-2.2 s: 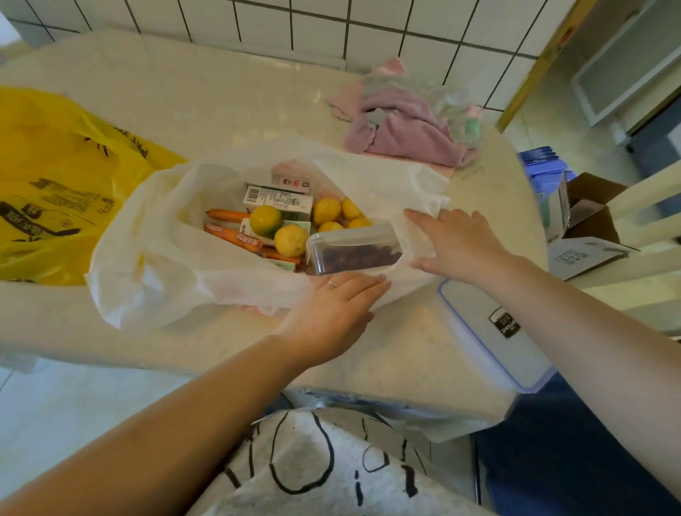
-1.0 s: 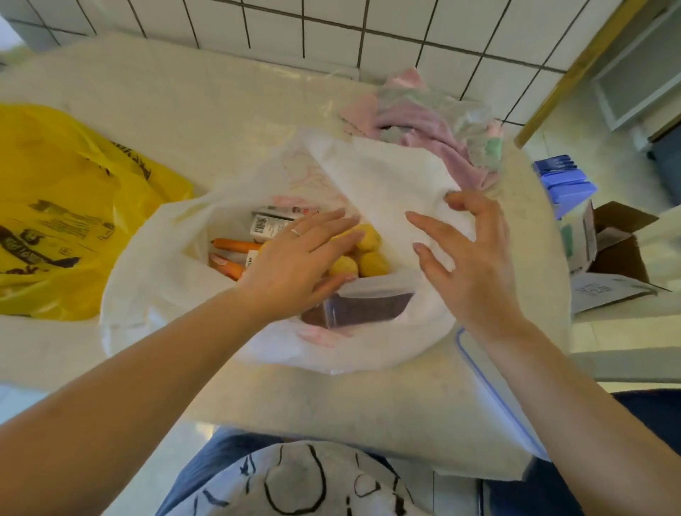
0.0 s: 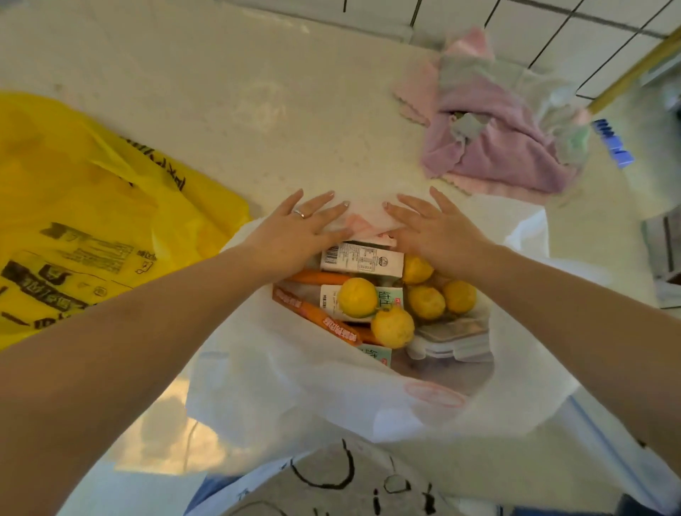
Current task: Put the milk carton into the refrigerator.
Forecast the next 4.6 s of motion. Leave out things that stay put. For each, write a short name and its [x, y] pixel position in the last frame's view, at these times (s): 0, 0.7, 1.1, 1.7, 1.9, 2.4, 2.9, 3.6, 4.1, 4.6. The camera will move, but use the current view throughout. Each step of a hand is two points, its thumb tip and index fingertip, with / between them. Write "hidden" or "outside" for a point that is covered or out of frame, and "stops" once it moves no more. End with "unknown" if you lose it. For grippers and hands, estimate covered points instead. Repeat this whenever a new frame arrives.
small white milk carton: [372, 240] [372, 240] [372, 240] [372, 230] [368, 219] [336, 219] [329, 226] [289, 194] outside hidden
small white milk carton: [362, 260] [362, 260] [362, 260] [364, 259] [370, 249] [396, 244] [393, 250] [362, 202] outside hidden
left hand: [319, 248]/[356, 223] [318, 213]/[337, 198] [338, 222]/[360, 211] [369, 232]/[379, 214] [363, 222]/[373, 194] [333, 241]/[323, 191] [328, 236]/[346, 193] [295, 204]/[271, 129] outside unknown
right hand: [404, 245]/[381, 223] [389, 233]/[372, 213] [407, 250]/[397, 236] [389, 275]/[393, 247] [395, 260]/[396, 234] [381, 244]/[384, 212] [396, 266]/[377, 214] [355, 219]/[366, 144] outside unknown

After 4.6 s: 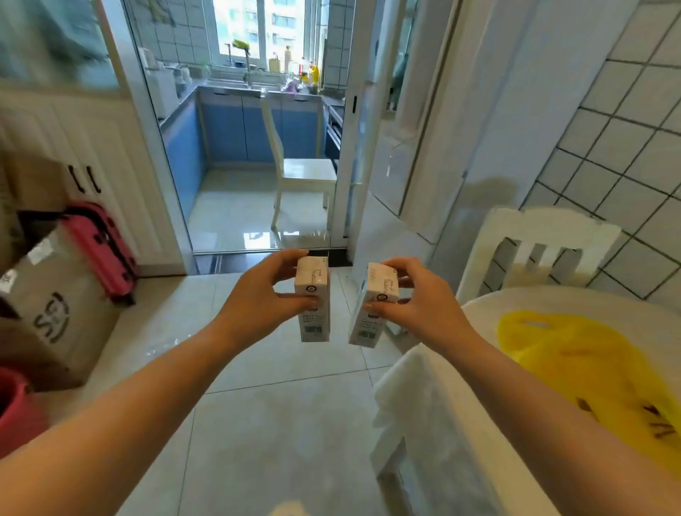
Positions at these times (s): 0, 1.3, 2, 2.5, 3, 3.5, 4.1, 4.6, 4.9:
small white milk carton: [313, 298] [322, 117] [408, 82] [447, 71] [456, 85] [455, 83] [449, 79] stops
small white milk carton: [373, 304] [345, 114] [418, 80] [455, 70] [460, 83] [463, 85] [457, 82] stops
left hand: [317, 297]/[311, 252] [322, 110]/[323, 96] [406, 75]/[412, 59] [448, 64]/[452, 46] [455, 75]/[459, 64] [450, 90]/[453, 72] [449, 84]/[451, 72] [449, 86]/[449, 73] [441, 89]/[446, 74]
right hand: [364, 303]/[377, 267] [340, 109]/[349, 97] [414, 73]/[430, 59] [451, 63]/[467, 47] [457, 73]/[475, 63] [455, 85]/[470, 75] [449, 82]/[464, 73] [451, 82]/[467, 72] [452, 88]/[465, 74]

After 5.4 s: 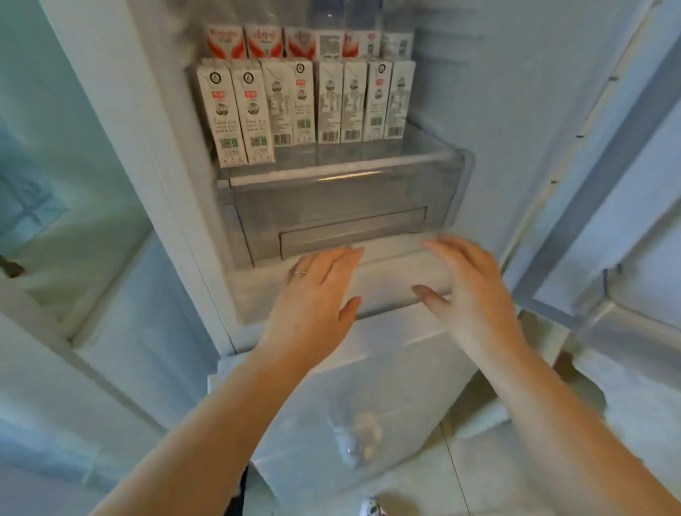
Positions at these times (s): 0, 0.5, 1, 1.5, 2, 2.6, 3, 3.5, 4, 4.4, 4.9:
left hand: [356, 297]/[357, 248] [533, 513]/[557, 456] outside outside outside outside outside outside outside outside outside
right hand: [416, 290]/[423, 245] outside/[671, 502] outside outside outside outside outside outside outside outside outside

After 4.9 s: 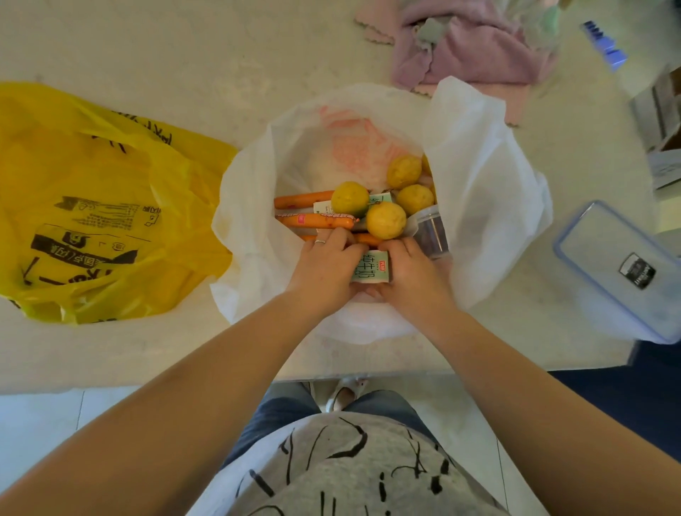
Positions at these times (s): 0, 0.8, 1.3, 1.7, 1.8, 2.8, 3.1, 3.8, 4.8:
small white milk carton: [364, 266] [334, 253] [330, 252] [330, 252] [330, 252] [330, 252] [330, 252] [330, 252] [314, 253]
small white milk carton: [353, 206] [353, 206] [353, 206] [353, 206] [353, 206] [353, 206] [366, 212] [357, 192] [376, 241]
round yellow citrus fruit: [349, 199] [349, 199] [349, 199] [348, 205] [349, 200] [330, 166] stops
round yellow citrus fruit: [385, 219] [385, 219] [383, 229] [383, 233] [383, 234] [372, 174] stops
left hand: [368, 284]/[365, 248] [343, 275]/[336, 227] [337, 179]/[339, 145] [352, 222]/[366, 187] [350, 215]/[364, 183] [356, 196]/[367, 174] [358, 221]/[368, 189] [354, 216]/[360, 176] [322, 269]/[303, 222]
right hand: [360, 290]/[381, 259] [330, 274]/[330, 222] [378, 231]/[379, 193] [384, 227]/[386, 226] [384, 228]/[386, 225] [378, 194]/[369, 177] [376, 218]/[376, 205] [357, 201]/[355, 161] [369, 260]/[365, 202]

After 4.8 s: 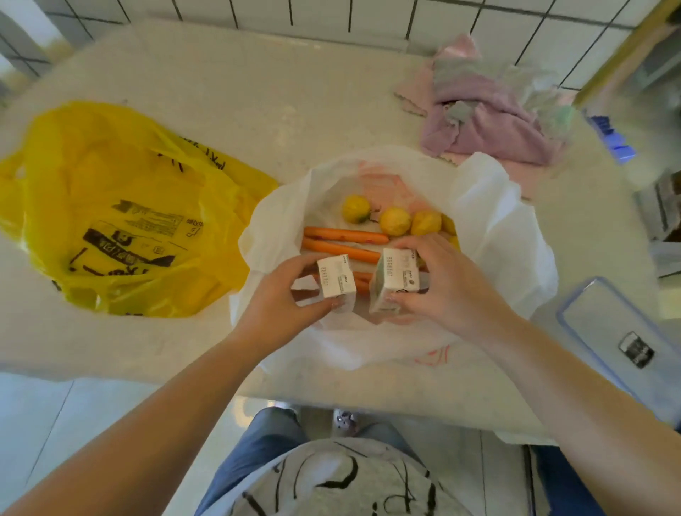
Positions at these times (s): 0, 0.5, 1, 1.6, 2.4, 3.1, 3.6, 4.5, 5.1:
small white milk carton: [336, 282] [140, 342] outside outside outside outside outside outside outside
small white milk carton: [394, 279] [195, 305] outside outside outside outside outside outside outside
left hand: [342, 297]/[333, 253] [135, 373]/[74, 313] outside unknown
right hand: [385, 295]/[388, 244] [196, 334]/[153, 256] outside unknown

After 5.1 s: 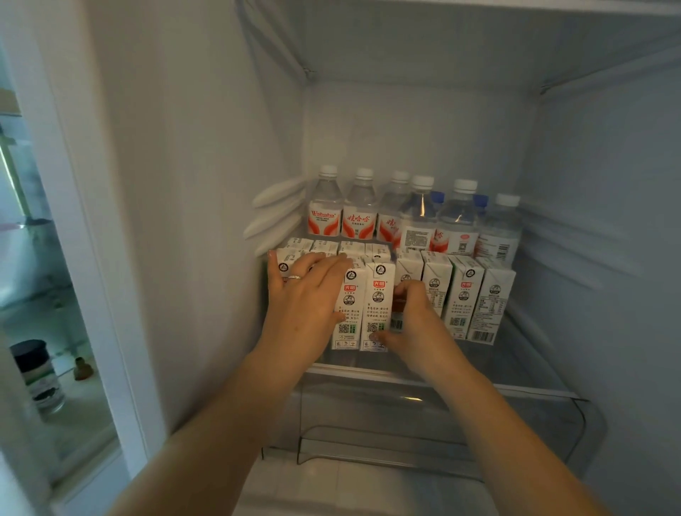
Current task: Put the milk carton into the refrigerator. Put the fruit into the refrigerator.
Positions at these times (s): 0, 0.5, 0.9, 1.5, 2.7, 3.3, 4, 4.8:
left hand: [338, 326]/[343, 263] [332, 321]/[338, 259] [321, 364]/[324, 314] outside unknown
right hand: [370, 335]/[390, 294] [367, 332]/[388, 295] [384, 356]/[396, 306] outside unknown

